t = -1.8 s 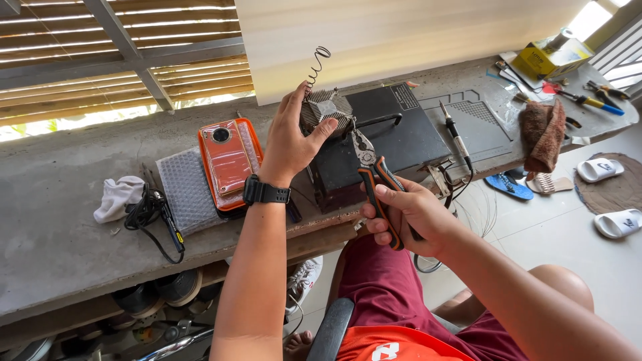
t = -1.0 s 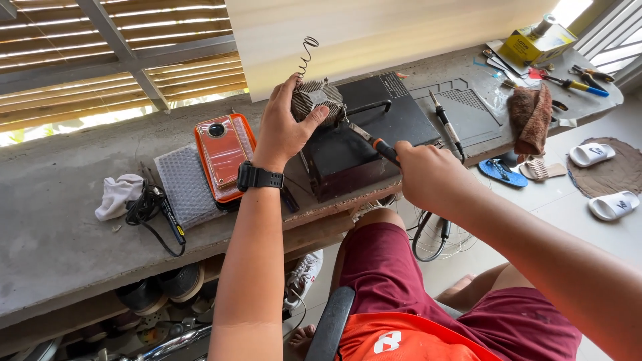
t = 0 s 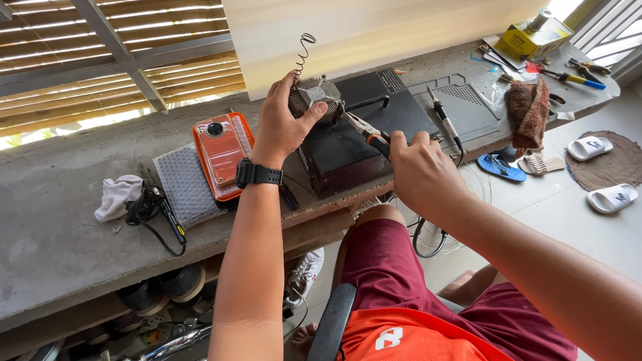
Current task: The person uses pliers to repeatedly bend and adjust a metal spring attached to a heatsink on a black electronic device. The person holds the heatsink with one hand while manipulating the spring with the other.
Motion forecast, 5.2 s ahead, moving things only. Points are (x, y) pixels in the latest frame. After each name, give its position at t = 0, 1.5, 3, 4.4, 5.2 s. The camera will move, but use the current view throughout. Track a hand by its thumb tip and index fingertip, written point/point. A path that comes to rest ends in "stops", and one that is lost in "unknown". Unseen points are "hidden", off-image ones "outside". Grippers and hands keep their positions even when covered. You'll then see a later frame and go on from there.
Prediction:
orange and black pliers: (380, 143) (367, 161) (383, 148) (376, 157) (364, 176)
right hand: (400, 159)/(404, 140) (361, 170)/(363, 171) (392, 183)/(380, 164) (376, 169)/(371, 167) (368, 178)/(343, 169)

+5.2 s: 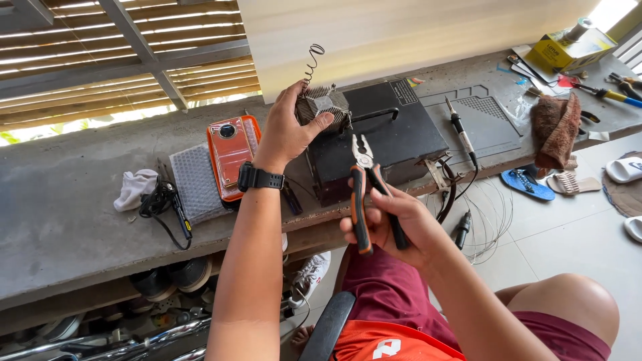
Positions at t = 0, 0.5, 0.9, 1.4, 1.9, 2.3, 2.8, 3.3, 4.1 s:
orange and black pliers: (369, 188) (404, 168) (400, 126) (394, 122) (390, 122) (391, 123) (394, 125) (394, 127) (427, 115)
left hand: (333, 113)/(304, 82) (332, 115)/(305, 81) (330, 115)/(306, 82) (329, 114)/(305, 83) (329, 112)/(303, 79) (340, 101)/(311, 63) (339, 101)/(319, 84) (342, 101)/(322, 85) (327, 87)/(306, 61)
right hand: (372, 190)/(349, 179) (427, 189)/(412, 185) (429, 134)/(398, 124) (420, 128)/(389, 118) (411, 127)/(391, 120) (409, 129)/(410, 133) (414, 132)/(416, 130) (419, 124)/(424, 113) (451, 122)/(442, 90)

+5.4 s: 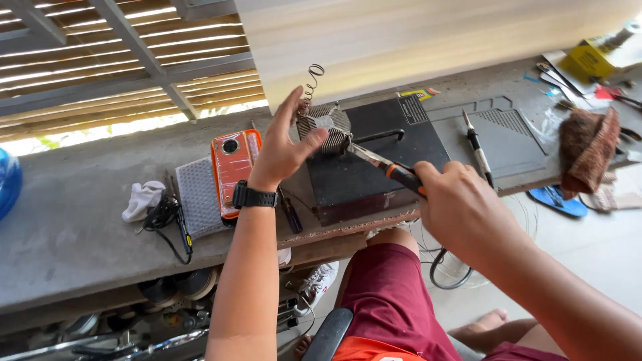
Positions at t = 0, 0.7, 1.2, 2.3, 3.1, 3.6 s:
orange and black pliers: (395, 171) (346, 207) (339, 203) (329, 202) (335, 201) (367, 247)
left hand: (328, 133)/(299, 85) (328, 118)/(316, 87) (328, 118)/(316, 87) (325, 119)/(319, 97) (326, 119)/(322, 97) (324, 117)/(302, 79)
right hand: (422, 197)/(423, 180) (336, 213)/(330, 210) (330, 203)/(323, 205) (329, 190)/(319, 201) (336, 185)/(319, 198) (356, 265)/(345, 248)

